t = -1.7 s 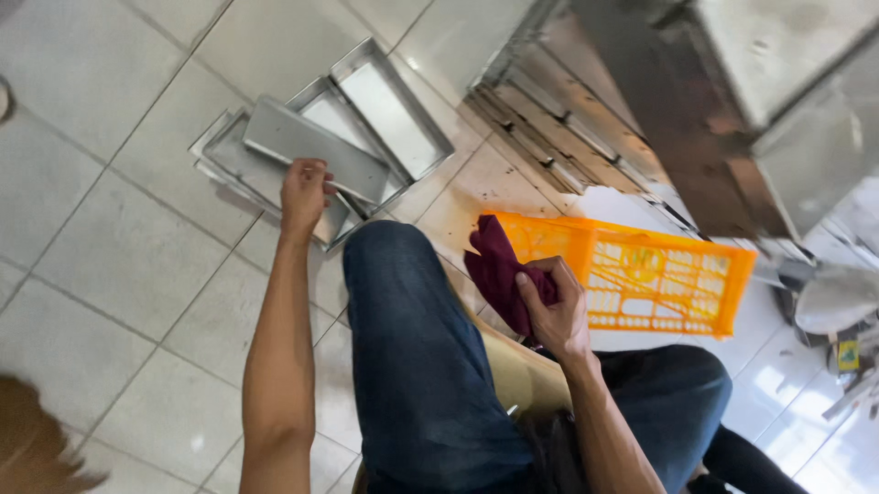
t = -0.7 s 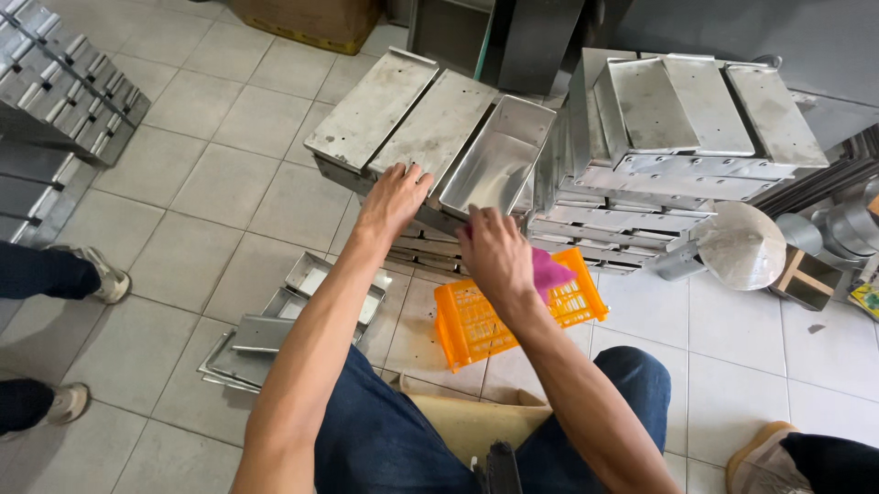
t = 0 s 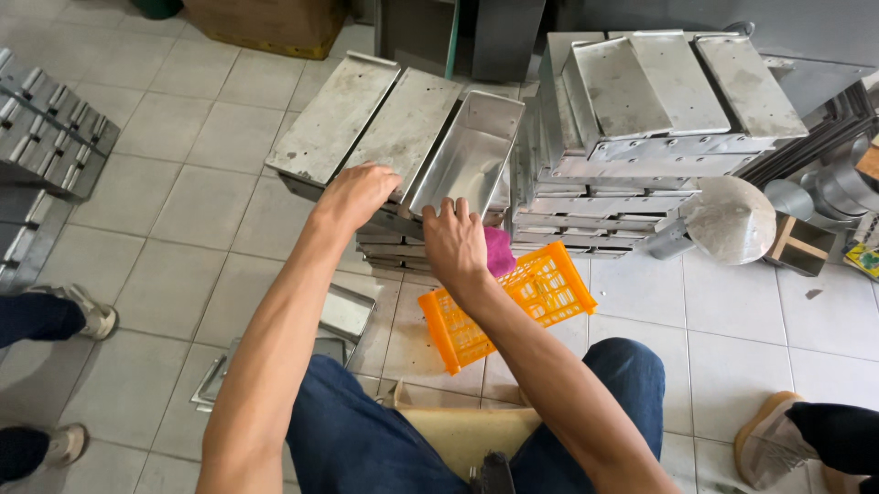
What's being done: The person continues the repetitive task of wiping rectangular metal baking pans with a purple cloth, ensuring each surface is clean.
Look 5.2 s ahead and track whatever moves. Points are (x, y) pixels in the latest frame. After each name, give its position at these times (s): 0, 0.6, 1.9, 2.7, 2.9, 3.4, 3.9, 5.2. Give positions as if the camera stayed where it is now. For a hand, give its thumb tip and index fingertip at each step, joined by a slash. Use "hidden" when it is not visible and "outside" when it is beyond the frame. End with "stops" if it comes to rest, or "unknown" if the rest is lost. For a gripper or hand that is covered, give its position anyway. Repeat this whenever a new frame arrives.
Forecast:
purple cloth: (497, 254) (497, 251) (491, 253) (490, 251) (500, 241) (678, 325) (621, 310) (446, 314)
flat metal pan lid: (405, 126) (437, 78) (460, 46) (484, 129) (493, 161) (526, 275) (508, 313) (509, 306)
left hand: (383, 192)/(389, 200) (425, 134)/(430, 138) (426, 99)/(441, 96) unknown
right hand: (434, 229)/(435, 230) (435, 229)/(433, 229) (434, 240)/(425, 227) (428, 239)/(423, 226) (430, 232)/(427, 226) (739, 301)/(739, 303) (661, 302)/(665, 295) (448, 350)/(430, 332)

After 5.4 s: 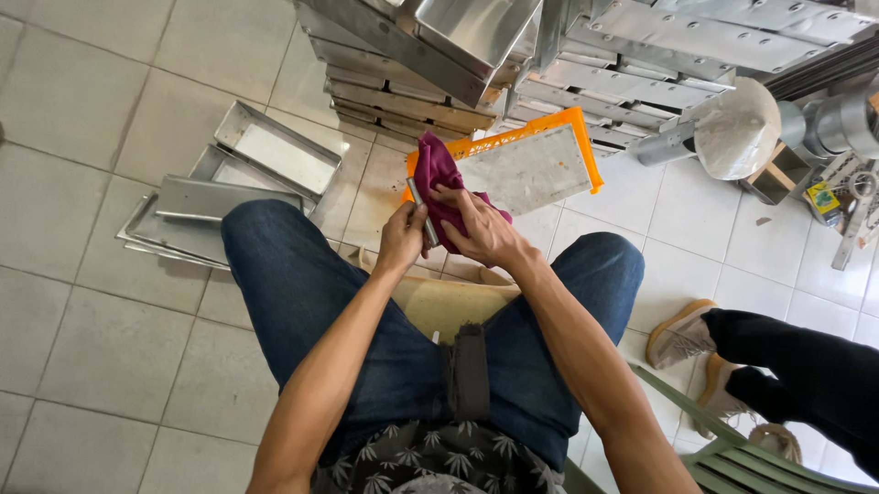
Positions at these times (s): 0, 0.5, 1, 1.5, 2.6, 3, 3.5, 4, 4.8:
purple cloth: (442, 181) (477, 236) (449, 170) (535, 170) (556, 158) (434, 192) (553, 174) (449, 189) (451, 187)
flat metal pan lid: (508, 178) (489, 174) (503, 173) (486, 192) (486, 193) (502, 190) (486, 198) (504, 188) (505, 187)
left hand: (425, 212)/(433, 228) (413, 199)/(419, 216) (421, 201)/(427, 219) (419, 203)/(415, 219) (420, 204)/(416, 221) (415, 212)/(410, 229) (418, 213)/(416, 229) (417, 207)/(418, 221) (420, 212)/(425, 224)
right hand: (444, 233)/(438, 204) (497, 251)/(482, 236) (429, 207)/(432, 164) (530, 186)/(530, 158) (542, 168)/(550, 147) (416, 210)/(407, 179) (533, 191)/(539, 164) (431, 217)/(433, 186) (434, 235)/(419, 201)

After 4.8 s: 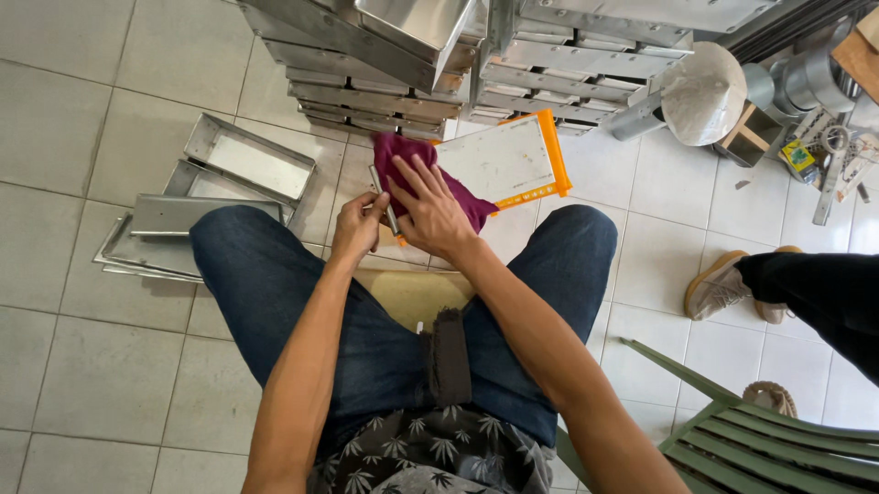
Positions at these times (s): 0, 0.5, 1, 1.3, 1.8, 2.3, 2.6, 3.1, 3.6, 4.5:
purple cloth: (416, 176) (416, 198) (424, 187) (422, 196) (435, 180) (441, 160) (437, 168) (415, 172) (416, 177) (411, 178)
right hand: (404, 224)/(385, 192) (439, 248)/(413, 243) (439, 246)/(407, 228) (449, 243)/(416, 238) (476, 211)/(449, 196) (429, 187)/(412, 167) (415, 189)/(402, 161) (393, 202)/(378, 160) (403, 225)/(381, 181) (402, 210)/(404, 196)

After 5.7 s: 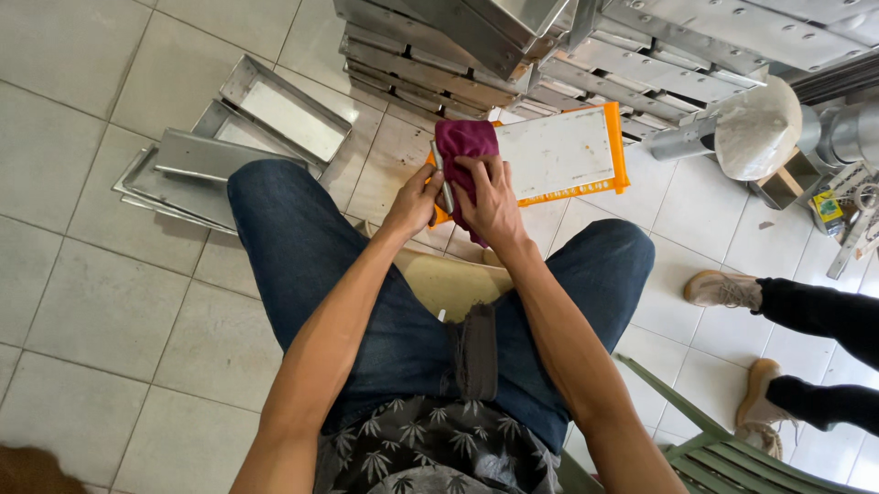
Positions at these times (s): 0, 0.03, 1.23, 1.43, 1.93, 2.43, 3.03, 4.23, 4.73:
purple cloth: (467, 154) (466, 156) (467, 159) (476, 158) (566, 130) (475, 159) (580, 118) (630, 174) (662, 178)
left hand: (444, 173)/(451, 185) (444, 172)/(450, 184) (451, 184)/(454, 197) (454, 190)/(458, 203) (459, 185)/(459, 196) (455, 186)/(458, 202) (462, 187)/(462, 200) (475, 198)/(477, 198) (465, 174)/(458, 172)
right hand: (453, 191)/(456, 170) (454, 193)/(458, 172) (457, 182)/(456, 162) (465, 201)/(469, 182) (570, 138)/(580, 107) (469, 185)/(456, 155) (553, 145)/(563, 115) (676, 172)/(675, 164) (710, 175)/(727, 173)

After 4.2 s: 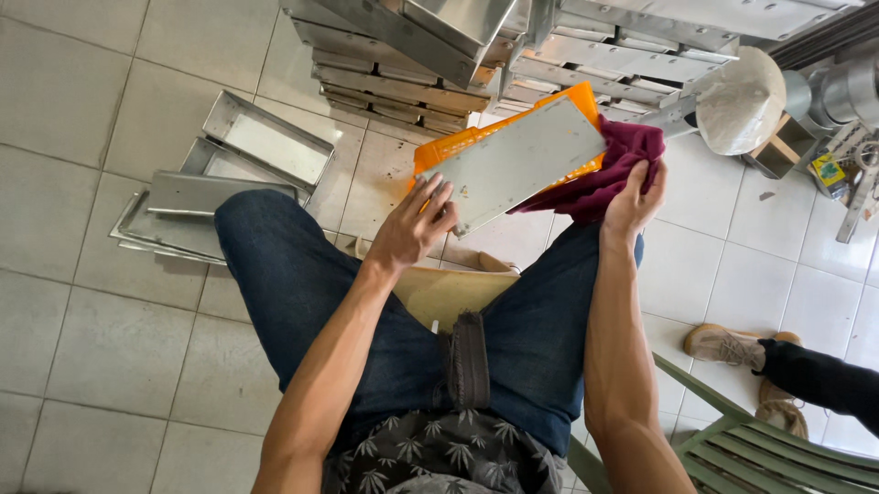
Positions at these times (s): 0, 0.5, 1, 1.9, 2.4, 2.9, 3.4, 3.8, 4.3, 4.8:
purple cloth: (604, 172) (637, 172) (553, 142) (511, 149) (432, 193) (441, 208) (471, 196) (478, 155) (411, 140) (436, 155)
flat metal pan lid: (511, 165) (501, 175) (495, 183) (491, 179) (508, 184) (512, 182) (525, 167) (523, 152) (513, 140) (521, 145)
left hand: (449, 215)/(451, 214) (437, 192)/(432, 190) (423, 199)/(424, 196) (414, 196)/(424, 196) (414, 191)/(426, 194) (428, 193)/(436, 190) (438, 208)/(426, 168) (445, 215)/(446, 200) (448, 216)/(437, 216) (453, 213)/(446, 207)
right hand: (649, 165)/(648, 156) (683, 164)/(702, 160) (534, 167)/(548, 140) (493, 171)/(505, 141) (431, 246)/(421, 229) (432, 264)/(426, 231) (496, 232)/(472, 213) (488, 164)/(499, 125) (434, 216)/(399, 197) (413, 199)/(427, 179)

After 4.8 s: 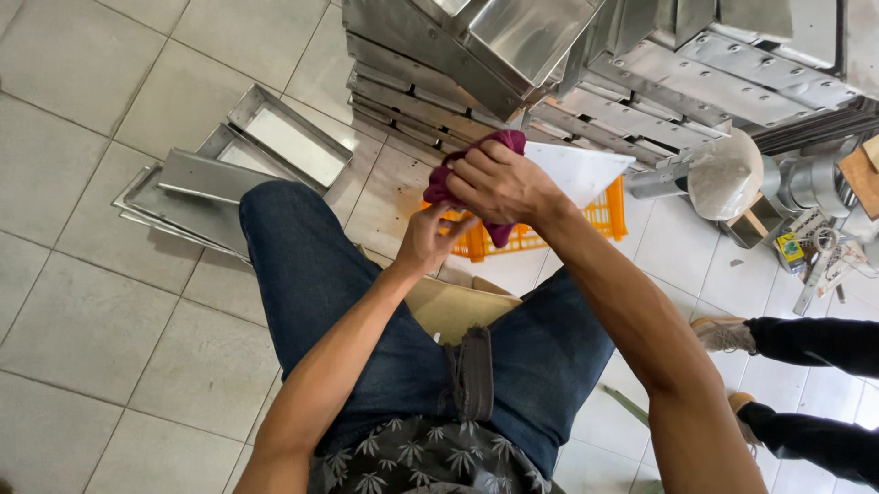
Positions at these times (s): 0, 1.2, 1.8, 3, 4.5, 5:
purple cloth: (481, 172) (457, 168) (639, 134) (507, 183) (608, 219) (638, 220)
flat metal pan lid: (549, 176) (516, 157) (515, 168) (516, 193) (523, 191) (527, 195)
left hand: (478, 228)/(471, 222) (460, 224)/(456, 216) (457, 211)/(456, 208) (444, 207)/(438, 187) (452, 220)/(441, 199) (457, 223)/(462, 226)
right hand: (455, 207)/(466, 192) (443, 229)/(432, 214) (695, 168)/(702, 152) (483, 212)/(491, 181) (648, 225)/(643, 218) (682, 242)/(687, 239)

